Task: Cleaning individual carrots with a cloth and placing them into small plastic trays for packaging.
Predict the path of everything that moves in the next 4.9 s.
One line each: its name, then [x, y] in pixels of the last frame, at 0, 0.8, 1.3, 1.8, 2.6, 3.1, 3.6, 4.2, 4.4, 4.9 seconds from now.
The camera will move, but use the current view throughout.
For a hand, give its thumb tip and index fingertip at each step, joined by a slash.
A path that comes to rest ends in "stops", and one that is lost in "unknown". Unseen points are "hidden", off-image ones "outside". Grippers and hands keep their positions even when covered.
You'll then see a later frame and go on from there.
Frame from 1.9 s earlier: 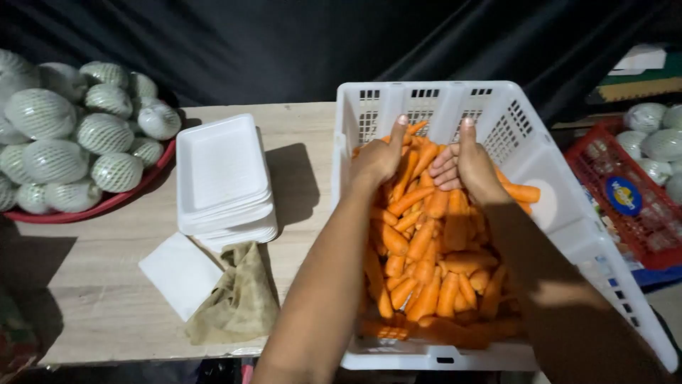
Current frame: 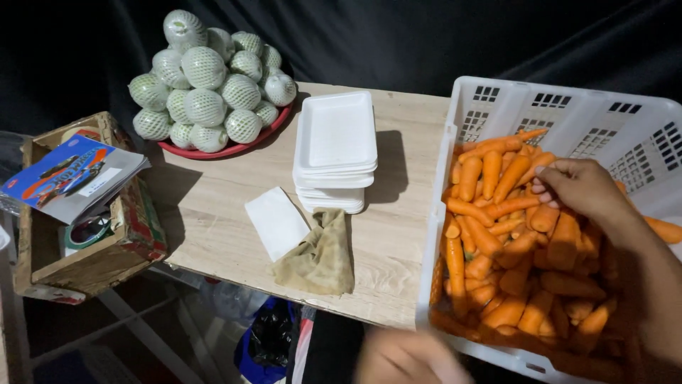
stack of white foam trays: [335, 162] [335, 162] [335, 160] [322, 113] [321, 105] stops
single white foam tray: [337, 131] [337, 131] [337, 131] [324, 85] [321, 70] [317, 45] [394, 214] [401, 211] stops
beige wiping cloth: [320, 259] [320, 259] [320, 259] [320, 259] [320, 259] [320, 259] [302, 255] [314, 210] [386, 180] [643, 112]
left hand: [402, 340]/[422, 357] [342, 186]/[339, 150] [368, 218]/[340, 210] [343, 160]/[325, 156] [292, 88]/[277, 96] [273, 62]/[273, 72] [352, 224]/[352, 230] [295, 220]/[285, 222] [341, 176]/[310, 177] [609, 77]/[576, 86]
right hand: [536, 167]/[531, 183] [533, 171]/[529, 186] [531, 174]/[529, 192] [529, 175]/[532, 198] [526, 178]/[532, 201] [528, 178]/[532, 198] [526, 179]/[535, 203] [529, 179]/[536, 194] [527, 181]/[528, 192] [634, 93]/[582, 104]

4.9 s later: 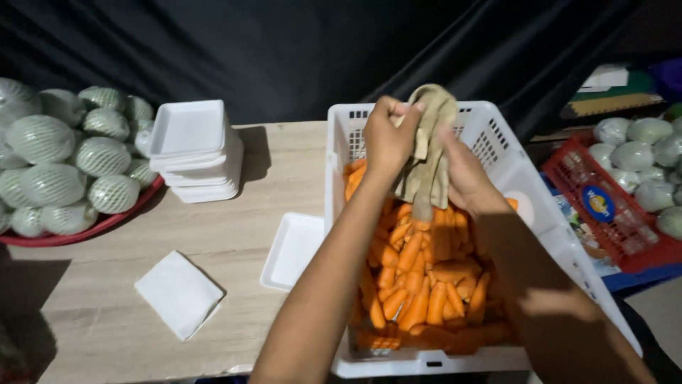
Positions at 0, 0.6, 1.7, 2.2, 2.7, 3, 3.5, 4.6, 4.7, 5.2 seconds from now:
beige wiping cloth: [428, 144] [500, 131] [438, 137] [443, 148] [454, 143] [452, 145] [451, 144] [506, 147] [503, 152] [462, 169]
orange carrot: hidden hidden [410, 124] [426, 130] [429, 129] [431, 128] [433, 126] [472, 169] [474, 172] [431, 139]
left hand: [423, 104]/[405, 113] [450, 227]/[440, 226] [395, 134]/[411, 129] [411, 138]/[421, 142] [413, 137]/[424, 143] [417, 138]/[425, 144] [420, 137]/[428, 144] [464, 164]/[474, 164] [467, 166]/[481, 166] [413, 139]/[428, 136]
right hand: [440, 116]/[414, 126] [513, 110]/[503, 107] [417, 152]/[419, 140] [428, 158]/[431, 148] [427, 160]/[432, 152] [430, 160]/[434, 150] [431, 160]/[434, 156] [501, 127]/[495, 126] [512, 122]/[505, 126] [459, 137]/[470, 119]

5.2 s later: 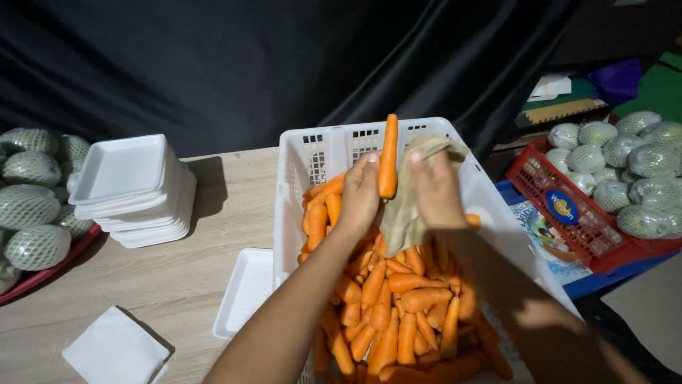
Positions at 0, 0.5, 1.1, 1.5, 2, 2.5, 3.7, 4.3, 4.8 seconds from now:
beige wiping cloth: [410, 192] [430, 180] [450, 192] [390, 204] [416, 208] [450, 192] [429, 206] [440, 194] [402, 199]
orange carrot: [389, 157] [421, 149] [435, 182] [378, 150] [412, 163] [429, 196] [417, 191] [416, 181] [386, 152]
left hand: [371, 159]/[386, 154] [407, 172]/[420, 158] [437, 191]/[433, 168] [365, 149]/[376, 143] [405, 165]/[414, 146] [428, 185]/[441, 168] [416, 168]/[426, 153] [412, 164]/[421, 148] [371, 146]/[383, 148]
right hand: [414, 153]/[425, 134] [426, 149]/[438, 139] [471, 133]/[453, 146] [375, 181]/[386, 170] [414, 151]/[414, 157] [456, 138]/[446, 147] [432, 147]/[445, 128] [456, 138]/[447, 147] [405, 164]/[408, 150]

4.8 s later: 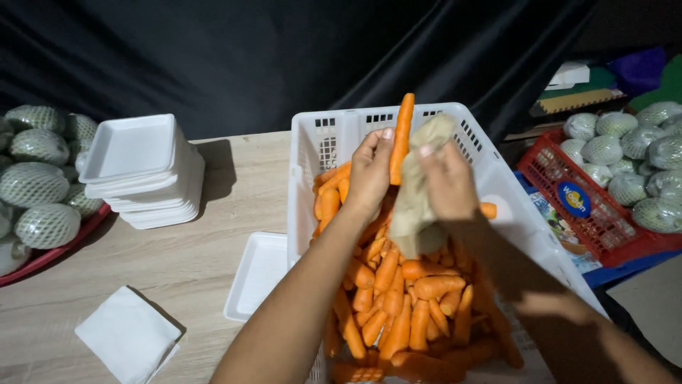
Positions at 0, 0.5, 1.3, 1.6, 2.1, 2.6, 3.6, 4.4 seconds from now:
beige wiping cloth: [417, 187] [440, 191] [416, 195] [441, 187] [468, 185] [448, 191] [432, 185] [449, 169]
orange carrot: [402, 139] [431, 162] [412, 133] [432, 168] [449, 169] [426, 161] [426, 147] [418, 140]
left hand: [386, 131]/[398, 134] [425, 157]/[432, 155] [399, 143]/[408, 139] [424, 159]/[438, 158] [452, 177]/[452, 155] [430, 169]/[435, 150] [428, 161]/[421, 133] [423, 154]/[417, 135]
right hand: [421, 151]/[425, 137] [452, 135]/[459, 121] [413, 154]/[427, 140] [444, 134]/[459, 122] [474, 129]/[465, 130] [448, 131]/[447, 124] [429, 143]/[440, 131] [457, 120]/[467, 107]

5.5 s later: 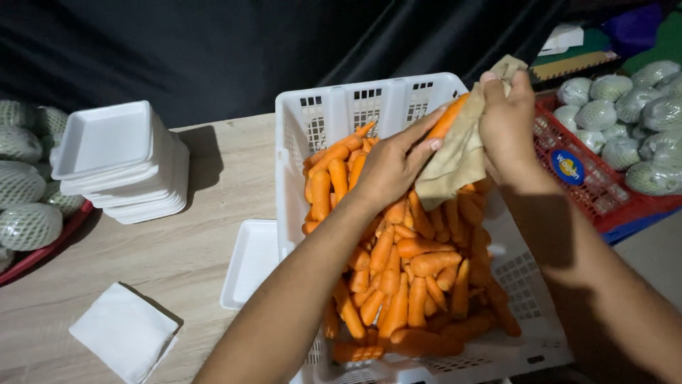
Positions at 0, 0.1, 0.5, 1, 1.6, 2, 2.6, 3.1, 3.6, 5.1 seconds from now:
single white foam tray: [253, 263] [253, 263] [253, 263] [253, 263] [253, 263] [253, 263] [253, 263] [253, 263] [253, 263] [231, 219]
beige wiping cloth: [461, 144] [460, 147] [450, 145] [448, 152] [445, 154] [418, 156] [420, 162] [398, 179] [409, 184] [416, 184]
orange carrot: [445, 121] [445, 122] [424, 123] [427, 133] [445, 116] [438, 105] [408, 119] [379, 117] [210, 128] [252, 209]
left hand: [439, 143]/[443, 110] [436, 141]/[443, 109] [426, 134]/[428, 116] [435, 144]/[434, 124] [420, 132]/[429, 127] [416, 125]/[412, 134] [419, 121]/[411, 114] [374, 95]/[379, 100] [249, 88]/[245, 95] [254, 199]/[239, 192]
right hand: [489, 76]/[489, 79] [483, 80]/[482, 80] [463, 91]/[479, 73] [463, 94]/[466, 86] [478, 102]/[467, 104] [406, 128]/[429, 101] [431, 112]/[417, 140] [384, 138]/[381, 147] [397, 157]/[397, 156] [404, 161]/[405, 154]

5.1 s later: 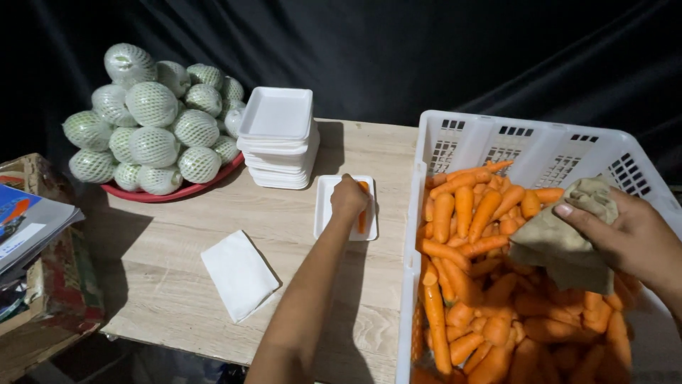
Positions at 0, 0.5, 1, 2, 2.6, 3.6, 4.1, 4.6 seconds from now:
single white foam tray: [344, 208] [346, 206] [359, 207] stops
beige wiping cloth: [565, 237] [577, 225] [609, 210] [571, 177] [644, 194] [632, 209] [638, 239] [607, 206]
orange carrot: hidden hidden hidden [554, 138] [629, 189] [622, 194] [639, 209] [573, 156]
left hand: [364, 197]/[352, 187] [370, 185]/[352, 179] [501, 200]/[495, 197] [535, 132]/[559, 135] [628, 187]/[626, 193] [625, 183]/[631, 181] [642, 216]/[659, 191] [560, 147]/[569, 148]
right hand: [560, 208]/[560, 202] [591, 188]/[585, 188] [670, 156]/[648, 148] [546, 197]/[563, 164] [665, 162]/[661, 147] [654, 158]/[677, 147] [655, 174]/[638, 183] [636, 159]/[650, 146]

